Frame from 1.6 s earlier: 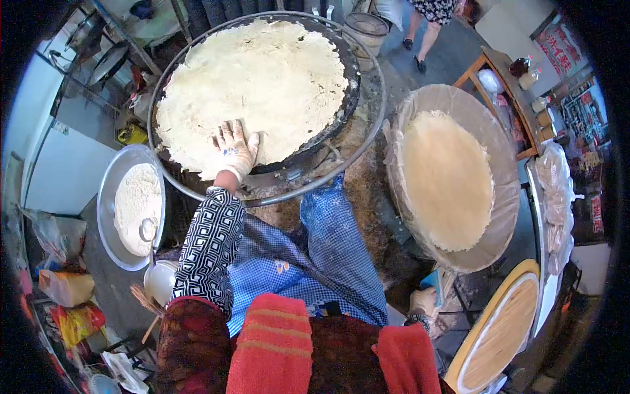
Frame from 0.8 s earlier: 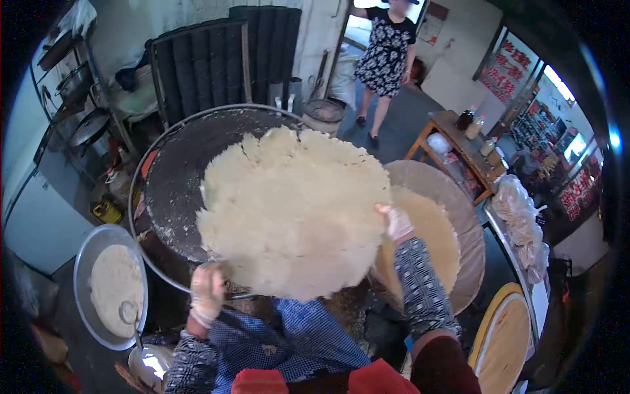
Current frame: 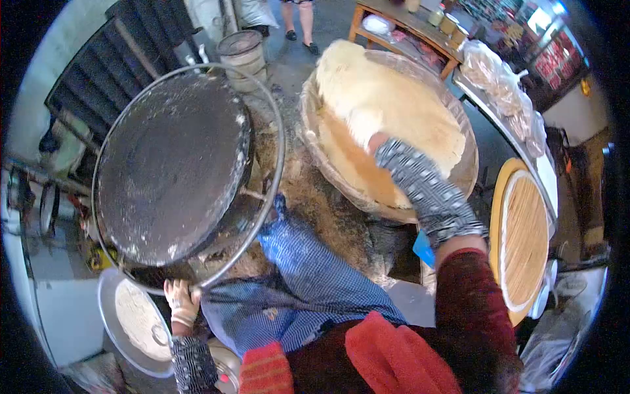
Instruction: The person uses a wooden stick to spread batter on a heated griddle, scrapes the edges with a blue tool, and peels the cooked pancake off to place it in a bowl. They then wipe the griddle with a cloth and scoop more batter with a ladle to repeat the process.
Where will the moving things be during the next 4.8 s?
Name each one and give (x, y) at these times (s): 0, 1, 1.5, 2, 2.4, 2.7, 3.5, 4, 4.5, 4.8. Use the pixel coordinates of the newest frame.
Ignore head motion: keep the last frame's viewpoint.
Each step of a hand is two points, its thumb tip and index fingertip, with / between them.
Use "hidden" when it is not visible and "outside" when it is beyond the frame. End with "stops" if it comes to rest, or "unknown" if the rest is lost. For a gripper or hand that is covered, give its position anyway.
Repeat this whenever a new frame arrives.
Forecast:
large thin pancake: (392, 110) (383, 145) stops
blue scraper: (424, 248) (424, 248) (424, 248) (424, 248) (422, 248) (416, 242) (202, 233) (185, 239) (187, 243) (185, 248)
round black griddle with metal ring: (172, 167) (169, 168) (169, 168) (169, 168) (169, 168) (169, 168) (169, 168) (167, 182) (160, 194) (160, 194)
left hand: (199, 291)/(188, 284) (329, 224)/(324, 206) (307, 251)/(306, 238) (309, 244)/(303, 233) (317, 254)/(311, 247) (315, 253)/(309, 245) (132, 282)/(133, 280) (127, 280)/(137, 273) (215, 304)/(228, 295) (167, 322)/(175, 311)
right hand: (339, 100)/(339, 98) (354, 210)/(358, 214) (377, 246)/(378, 239) (369, 251)/(369, 238) (418, 262)/(441, 240) (412, 262)/(429, 244) (192, 232)/(188, 233) (170, 238)/(169, 237) (173, 244)/(173, 243) (171, 248)/(171, 248)

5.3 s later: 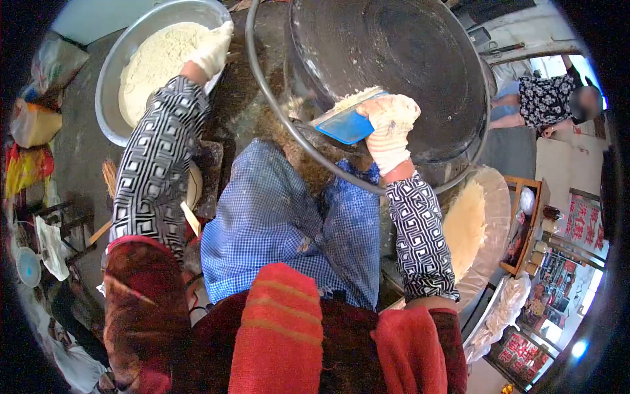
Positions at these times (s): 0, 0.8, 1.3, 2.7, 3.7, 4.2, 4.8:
blue scraper: (348, 118) (346, 112) (356, 112) (397, 320) (388, 320) stops
round black griddle with metal ring: (389, 71) (389, 71) (387, 69) (398, 57) stops
left hand: (227, 26)/(232, 31) (321, 203)/(331, 200) (303, 36)/(302, 11) (438, 269)/(465, 264) (387, 247)/(396, 232) (391, 250)/(399, 234) (377, 243)/(386, 226)
right hand: (364, 109)/(363, 111) (365, 108)/(363, 106) (374, 108)/(372, 107) (387, 323)/(396, 327) (339, 258)/(343, 257) (346, 265)/(345, 264) (396, 260)/(398, 265)

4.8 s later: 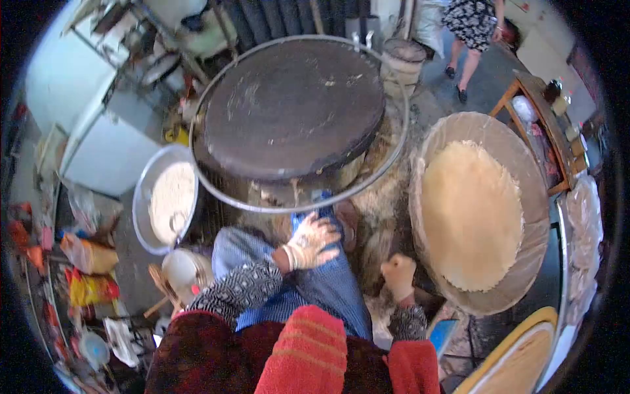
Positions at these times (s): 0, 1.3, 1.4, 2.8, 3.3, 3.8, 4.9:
grey wiping cloth: hidden (269, 146) (269, 146) (257, 138) (340, 133) (259, 106) (353, 131)
left hand: (335, 255)/(339, 237) (323, 214)/(323, 206) (321, 221)/(321, 210) (294, 222)/(283, 212) (211, 223)/(208, 206) (199, 180)/(198, 162) (234, 251)/(237, 237)
right hand: (384, 265)/(390, 270) (227, 168)/(235, 142) (230, 168)/(237, 142) (223, 151)/(231, 130) (311, 124)/(321, 110) (227, 120)/(234, 108) (331, 116)/(347, 102)

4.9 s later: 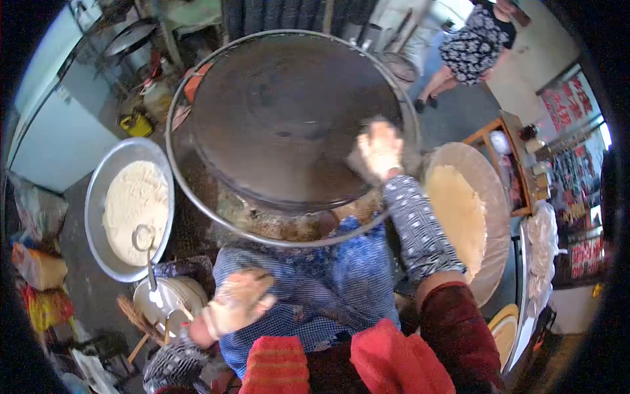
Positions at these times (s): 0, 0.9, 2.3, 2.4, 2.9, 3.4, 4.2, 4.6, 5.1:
round black griddle with metal ring: (295, 118) (295, 118) (295, 118) (295, 118) (295, 118) (295, 118) (296, 125) (301, 110) (303, 101)
grey wiping cloth: (379, 158) (289, 81) (277, 227) (315, 230) hidden hidden hidden hidden hidden
left hand: (272, 301)/(270, 282) (193, 204)/(187, 176) (247, 246)/(246, 235) (298, 260)/(290, 252) (492, 346)/(586, 284) (475, 381)/(480, 360) (294, 377)/(287, 363) (205, 374)/(187, 365) (215, 330)/(197, 322)
right hand: (360, 139)/(374, 125) (262, 72)/(274, 62) (267, 279)/(261, 242) (314, 273)/(316, 248) (387, 325)/(392, 326) (392, 315)/(391, 313) (292, 267)/(290, 260) (225, 222)/(244, 216) (332, 215)/(340, 211)

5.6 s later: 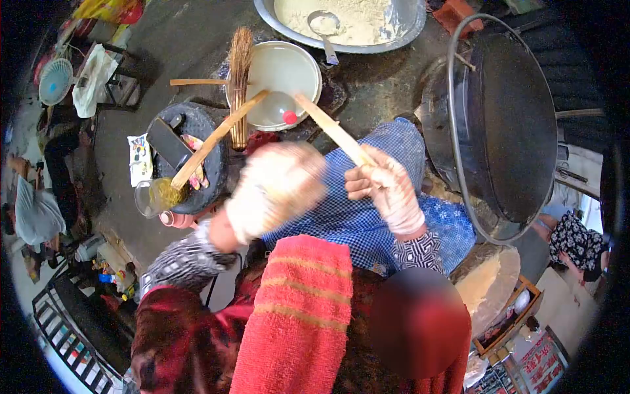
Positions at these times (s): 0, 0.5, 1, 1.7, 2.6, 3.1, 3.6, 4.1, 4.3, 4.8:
long flat wooden spreading stick: (335, 131) (347, 100) (325, 97) (324, 99) (322, 75) (364, 104) (516, 241) (478, 293) (479, 289) (477, 287)
curved wooden stick: (217, 136) (337, 130) stops
straw brush: (238, 87) (238, 87) (239, 66) (276, 121) (288, 141) (249, 55) hidden hidden hidden (284, 64)
left hand: (310, 193)/(319, 164) (322, 161)/(325, 147) (251, 84)/(232, 60) (288, 137)/(282, 100) (291, 181)/(280, 148) (260, 74)/(250, 44) (427, 106)/(442, 93) (445, 127)/(463, 112) (435, 117)/(441, 103) (465, 246)/(469, 228)
right hand: (372, 167)/(361, 147) (369, 111)/(366, 99) (351, 110)/(354, 112) (340, 110)/(337, 101) (361, 152)/(354, 148) (400, 225)/(399, 218) (458, 276)/(445, 273) (442, 301)/(433, 293) (442, 299)/(435, 292) (449, 297)/(440, 287)

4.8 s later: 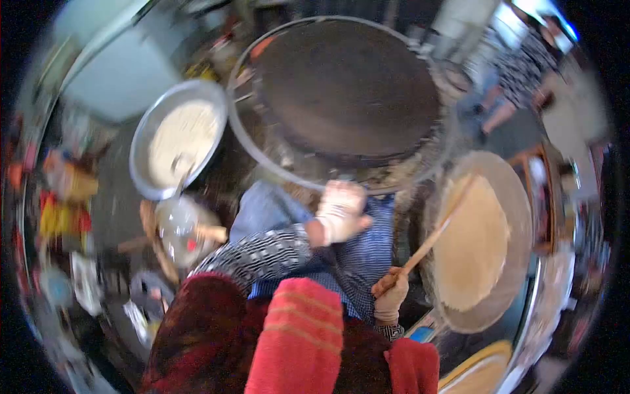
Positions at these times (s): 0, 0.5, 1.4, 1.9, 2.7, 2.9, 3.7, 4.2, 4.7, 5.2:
long flat wooden spreading stick: (433, 234) (427, 223) (428, 205) (424, 210) (360, 162) (345, 138) (425, 115) (390, 113) (404, 128) (411, 126)
metal ladle: (183, 174) (182, 174) (193, 117) (197, 162) (189, 180) (171, 175) (166, 128) (154, 158) (291, 81) (355, 117)
left hand: (365, 223)/(357, 205) (182, 179)/(179, 180) (181, 130)/(179, 129) (184, 190)/(182, 190) (182, 206)/(190, 203) (166, 202)/(168, 205) (144, 161)/(152, 170) (142, 184)/(143, 188) (244, 161)/(246, 136) (286, 155)/(306, 137)
right hand: (408, 270)/(392, 271) (406, 263)/(391, 265) (397, 263)/(384, 266) (396, 263)/(386, 263) (334, 239)/(333, 237) (328, 221)/(327, 221) (405, 169)/(406, 172) (350, 178)/(353, 181) (373, 174)/(377, 179) (369, 175)/(375, 179)

